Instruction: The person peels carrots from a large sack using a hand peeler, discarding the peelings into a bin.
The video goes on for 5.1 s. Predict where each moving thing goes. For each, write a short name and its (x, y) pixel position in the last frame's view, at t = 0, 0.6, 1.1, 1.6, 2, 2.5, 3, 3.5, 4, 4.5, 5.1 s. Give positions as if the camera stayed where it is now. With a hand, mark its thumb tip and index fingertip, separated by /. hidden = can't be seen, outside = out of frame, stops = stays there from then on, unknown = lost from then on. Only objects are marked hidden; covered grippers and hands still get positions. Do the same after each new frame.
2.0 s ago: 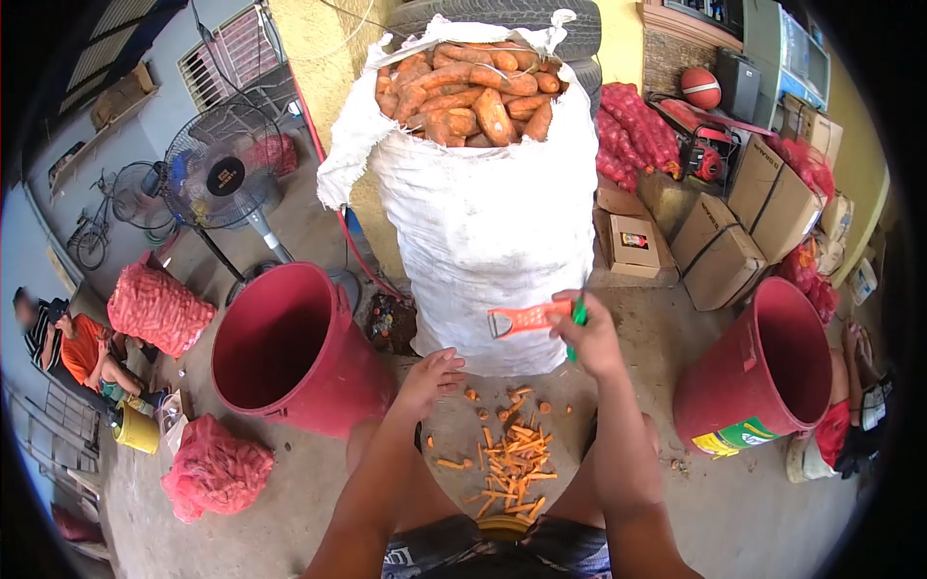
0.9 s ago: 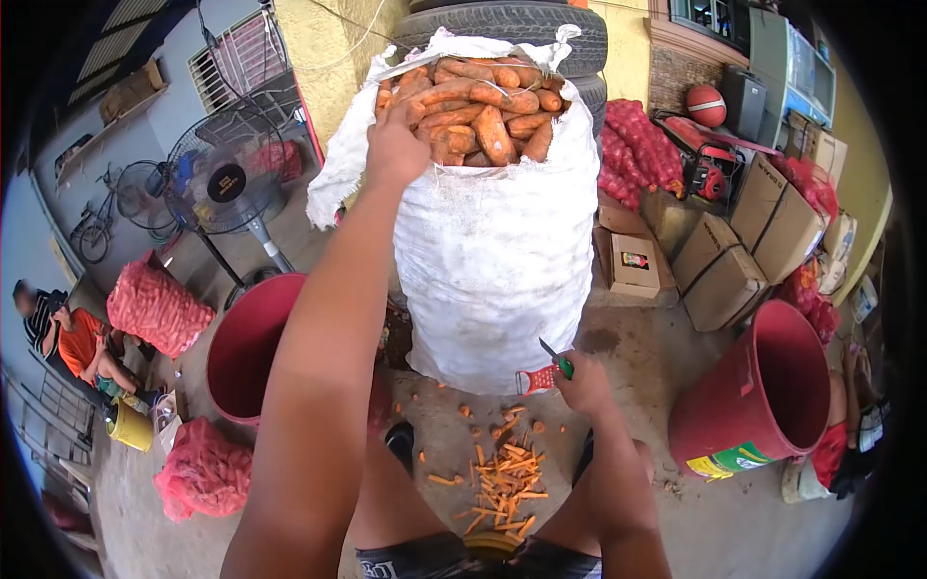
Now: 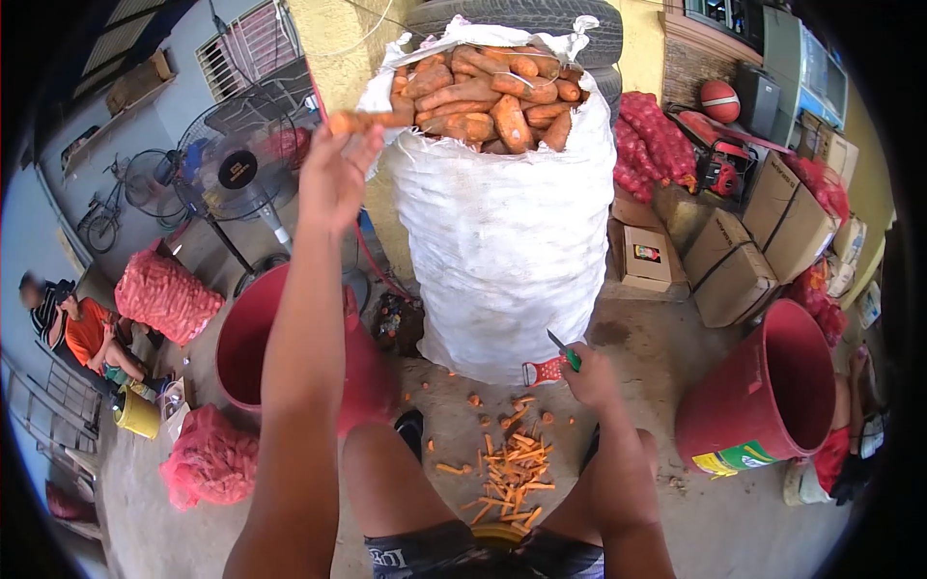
orange hand peeler: (545, 372) (506, 407) (500, 404) hidden hidden hidden (511, 421) (506, 411) (499, 414) (493, 416) (496, 404)
green-handled knife: (568, 353) (527, 384) (515, 387) (499, 405) (540, 386) (539, 386) (517, 401) (517, 396) (512, 395) (497, 401) (525, 386)
long slender carrot: (368, 119) (440, 349) (485, 386) (489, 395) (476, 406) (478, 408) (474, 389) (477, 386) (486, 396) (477, 401) (460, 399)
left hand: (332, 125)/(348, 114) (443, 372)/(449, 333) (491, 388)/(487, 383) (496, 417)/(493, 411) (488, 419)/(489, 405) (485, 410)/(496, 399) (485, 399)/(479, 398) (477, 397)/(470, 381) (485, 407)/(476, 397) (482, 402)/(468, 396) (454, 376)/(464, 363)
right hand: (564, 365)/(567, 352) (526, 399)/(524, 384) (515, 397)/(515, 381) (508, 411)/(513, 403) (548, 399)/(557, 388) (544, 403)/(552, 393) (519, 411)/(525, 401) (519, 405)/(524, 394) (520, 408)/(527, 400) (506, 413)/(511, 408) (500, 408)/(511, 388)

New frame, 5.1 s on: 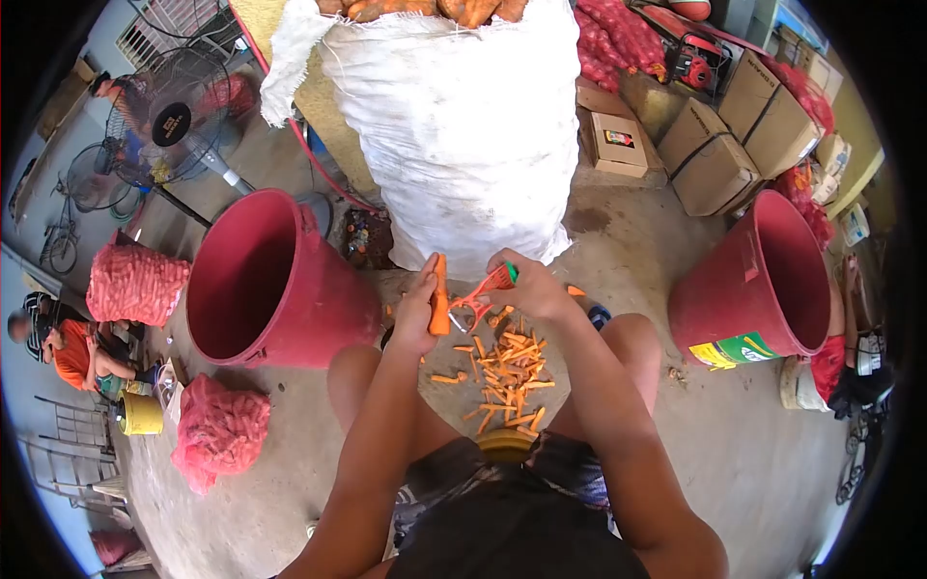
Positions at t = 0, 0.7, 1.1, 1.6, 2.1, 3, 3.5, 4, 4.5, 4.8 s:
orange hand peeler: (479, 295) (485, 297) (475, 314) (485, 304) (492, 283) (499, 268) (502, 271) (485, 293) (483, 307) (516, 267)
green-handled knife: (510, 271) (505, 280) (494, 298) (501, 289) (514, 271) (529, 256) (527, 251) (510, 276) (501, 289) (539, 248)
long slender carrot: (439, 297) (454, 320) (453, 313) (456, 317) (458, 315) (455, 323) (460, 325) (452, 316) (453, 316) (454, 324)
left hand: (429, 272)/(437, 257) (451, 287)/(466, 294) (452, 282)/(468, 292) (451, 285)/(469, 297) (451, 286)/(470, 298) (452, 292)/(470, 307) (457, 292)/(475, 307) (447, 286)/(464, 301) (450, 283)/(467, 299) (452, 292)/(477, 307)
right hand: (486, 299)/(494, 276) (483, 310)/(494, 278) (476, 324)/(485, 288) (481, 318)/(487, 283) (489, 295)/(501, 266) (498, 285)/(511, 259) (505, 276)/(521, 251) (487, 300)/(501, 271) (482, 316)/(490, 284) (521, 272)/(535, 250)

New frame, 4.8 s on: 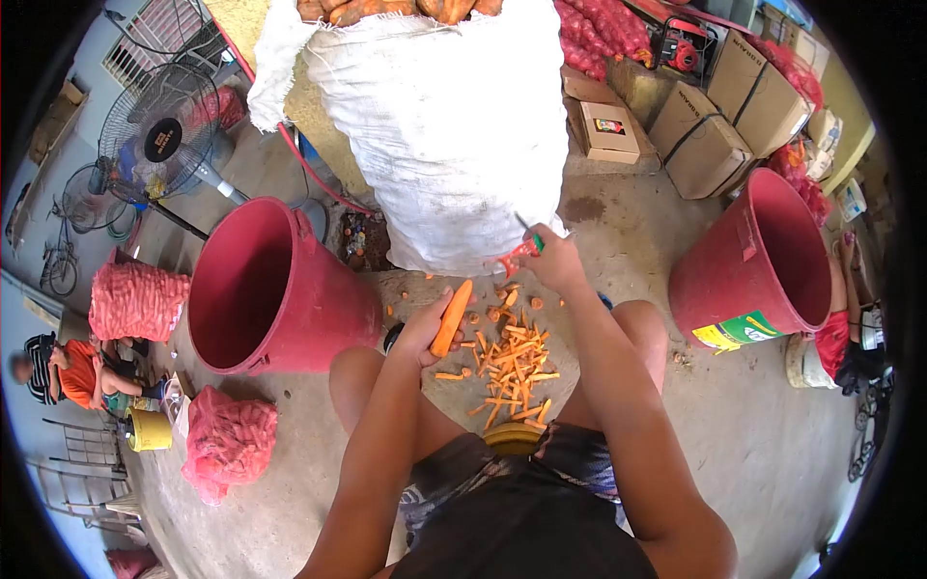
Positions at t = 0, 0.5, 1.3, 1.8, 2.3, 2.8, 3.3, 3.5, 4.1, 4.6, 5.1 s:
orange hand peeler: (511, 258) (492, 306) (489, 288) (513, 254) (501, 262) (492, 268) (497, 267) (526, 253) (493, 321) (538, 292) (533, 302)
green-handled knife: (533, 237) (494, 286) (503, 268) (541, 234) (533, 243) (525, 246) (528, 244) (552, 230) (497, 292) (539, 262) (533, 274)
long slender carrot: (452, 318) (477, 322) (463, 313) (464, 320) (457, 312) (456, 315) (462, 327) (469, 307) (463, 299) hidden hidden
left hand: (449, 287)/(474, 300) (458, 284)/(480, 290) (461, 286)/(478, 282) (461, 297)/(475, 295) (460, 288)/(471, 287) (454, 286)/(468, 299) (469, 292)/(479, 306) (478, 307)/(484, 319) (476, 305)/(464, 296) (256, 243)/(248, 224) outside
right hand: (516, 263)/(529, 240) (502, 297)/(499, 281) (491, 299)/(495, 273) (518, 252)/(528, 230) (509, 263)/(519, 240) (497, 269)/(511, 244) (500, 268)/(511, 243) (530, 254)/(543, 233) (502, 302)/(500, 290) (554, 276)/(537, 265) (545, 285)/(532, 273)

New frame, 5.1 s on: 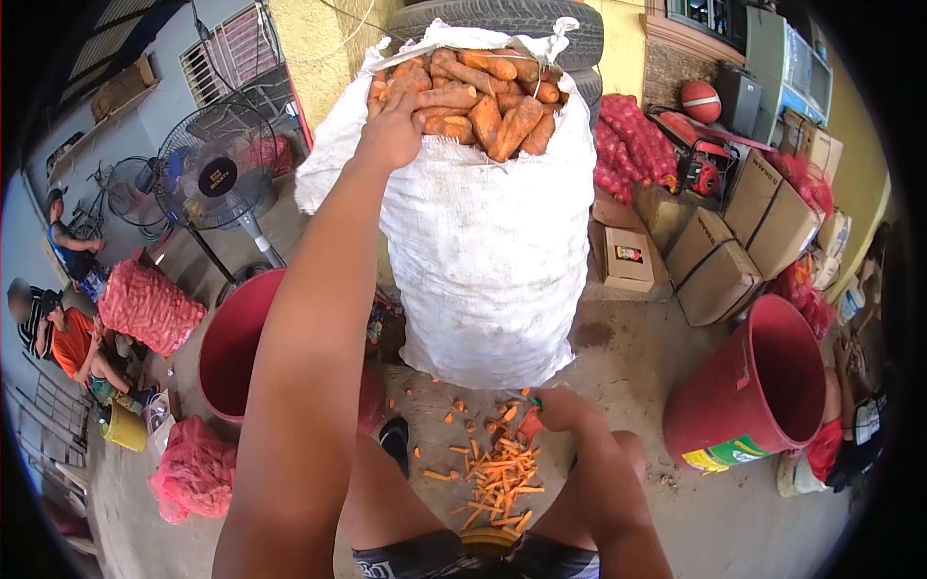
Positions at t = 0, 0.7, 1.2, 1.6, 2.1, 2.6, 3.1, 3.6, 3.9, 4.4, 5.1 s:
orange hand peeler: (529, 426) (524, 418) (486, 413) (486, 421) (485, 430) (483, 430) (480, 434) (485, 411) (478, 419) (489, 405) (503, 388)
green-handled knife: (533, 401) (534, 397) (489, 402) (494, 403) (495, 406) (493, 408) (487, 409) (510, 392) (500, 400) (510, 393) (531, 372)
thick carrot: (439, 97) (357, 236) (465, 406) (468, 416) (464, 412) (466, 410) (465, 410) (451, 415) (463, 421) (457, 424) (458, 430)
left hand: (421, 113)/(413, 91) (339, 212)/(357, 212) (474, 413)/(474, 402) (472, 419)/(476, 415) (472, 425)/(461, 414) (475, 420)/(466, 409) (474, 417)/(455, 414) (448, 390)/(454, 385) (462, 399)/(474, 398) (451, 398)/(465, 402) (458, 405)/(475, 410)
right hand: (542, 412)/(532, 399) (535, 409)/(527, 395) (495, 407)/(500, 395) (505, 410)/(509, 396) (503, 420)/(502, 409) (498, 418)/(493, 408) (497, 418)/(492, 411) (490, 422)/(501, 396) (481, 427)/(487, 403) (489, 416)/(499, 392) (502, 398)/(517, 377)

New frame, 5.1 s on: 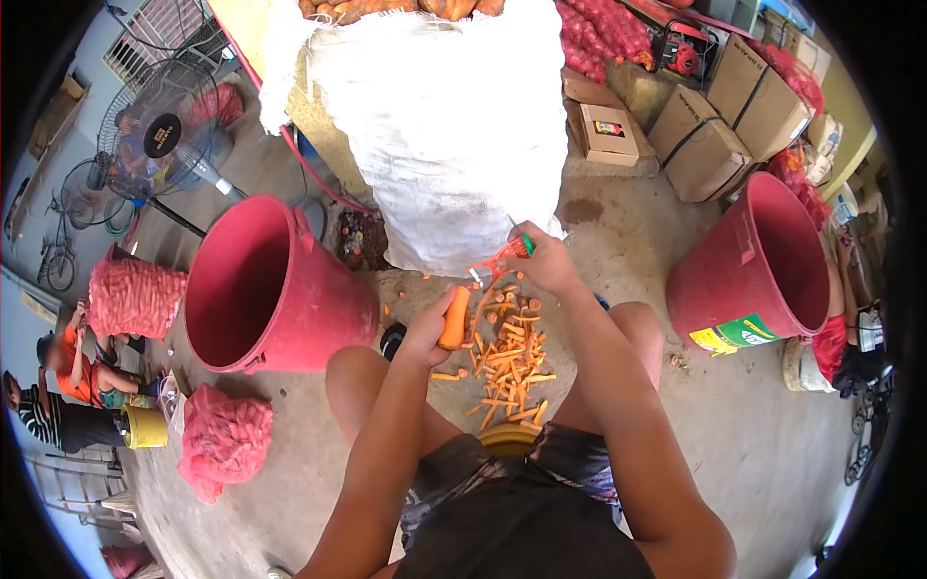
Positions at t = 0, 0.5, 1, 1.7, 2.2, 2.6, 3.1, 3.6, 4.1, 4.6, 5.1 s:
orange hand peeler: (497, 262) (483, 290) (485, 290) (476, 303) (491, 270) (489, 274) (497, 265) (503, 262) (470, 313) (477, 309) (484, 305)
green-handled knife: (524, 240) (505, 274) (502, 273) (494, 284) (518, 254) (516, 258) (521, 246) (525, 242) (473, 300) (473, 296) (482, 285)
thick carrot: (455, 317) (451, 310) (457, 313) (452, 311) (457, 323) (456, 325) (457, 322) (453, 324) (434, 302) (452, 313) (464, 299)
left hand: (450, 288)/(470, 292) (444, 282)/(462, 285) (449, 280)/(467, 280) (446, 280)/(463, 277) (454, 287)/(473, 292) (453, 290)/(470, 300) (449, 290)/(468, 295) (448, 289)/(465, 299) (419, 274)/(438, 285) (437, 296)/(455, 302) (449, 281)/(473, 303)
right hand: (497, 273)/(510, 248) (488, 297)/(498, 265) (483, 298)/(491, 266) (477, 311)/(480, 274) (495, 283)/(506, 255) (489, 290)/(499, 260) (496, 278)/(510, 250) (504, 270)/(519, 245) (482, 305)/(477, 286) (485, 297)/(487, 282) (493, 291)/(497, 277)

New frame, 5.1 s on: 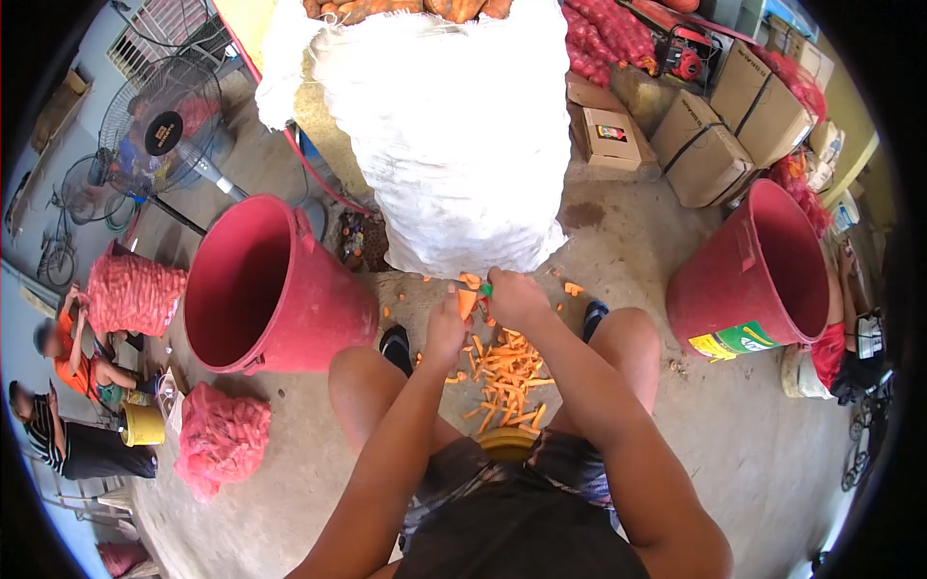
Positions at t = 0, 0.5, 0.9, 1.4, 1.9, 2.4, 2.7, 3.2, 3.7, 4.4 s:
orange hand peeler: (485, 310) (481, 319) (501, 331) (522, 325) (541, 296) (534, 289) (534, 289) (483, 295) (488, 322) (509, 256)
green-handled knife: (484, 289) (493, 288) (498, 295) (518, 289) (542, 265) (540, 259) (545, 257) (507, 268) (502, 286) (533, 237)
thick carrot: (465, 304) (452, 291) (468, 299) (285, 266) hidden hidden hidden hidden hidden hidden
stubby carrot: hidden (470, 0) (470, 0) (470, 0) (470, 0) outside outside (452, 267) (431, 278) (459, 315)
left hand: (450, 285)/(474, 307) (458, 290)/(452, 301) (474, 302)/(467, 298) (267, 274)/(293, 253) (442, 12)/outside outside outside (459, 273)/(451, 261) (420, 271)/(427, 253) (456, 295)/(465, 277)
right hand: (494, 296)/(498, 282) (493, 299)/(495, 293) (503, 309)/(504, 306) (533, 304)/(526, 300) (554, 276)/(546, 267) (547, 270)/(539, 263) (549, 267)/(539, 260) (501, 274)/(498, 265) (495, 306)/(491, 296) (509, 259)/(523, 239)

